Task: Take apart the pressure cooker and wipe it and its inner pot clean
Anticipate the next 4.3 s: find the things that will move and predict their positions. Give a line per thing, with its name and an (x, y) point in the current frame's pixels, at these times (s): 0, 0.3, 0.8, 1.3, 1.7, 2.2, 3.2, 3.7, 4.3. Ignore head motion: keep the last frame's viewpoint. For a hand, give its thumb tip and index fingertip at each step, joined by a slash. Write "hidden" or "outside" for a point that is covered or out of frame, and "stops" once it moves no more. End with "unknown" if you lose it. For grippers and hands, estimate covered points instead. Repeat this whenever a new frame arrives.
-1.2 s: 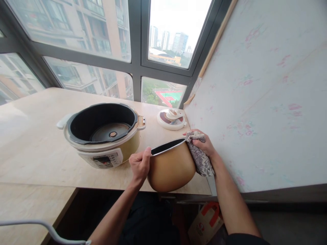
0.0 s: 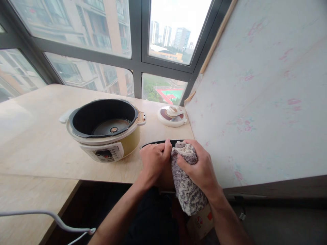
gold inner pot with black interior: (165, 170) (165, 165) (170, 159) (168, 160) (166, 168) (164, 164) (164, 159) stops
gray and white patterned cloth: (187, 180) (189, 175) (202, 156) (201, 160) (197, 177) (194, 171) (194, 165) (197, 165) (198, 154)
left hand: (169, 139)/(163, 157) (160, 138)/(148, 154) (148, 139)/(139, 152) (140, 139)/(139, 153) (162, 147)/(154, 160) (152, 142)/(141, 160) (149, 156)/(143, 170) (154, 164)/(146, 176) (153, 167)/(145, 176)
right hand: (180, 154)/(182, 143) (182, 152)/(182, 140) (192, 137)/(188, 136) (191, 141)/(189, 135) (187, 159)/(186, 150) (188, 151)/(188, 141) (190, 146)/(192, 139) (188, 146)/(193, 138) (183, 156)/(181, 153)

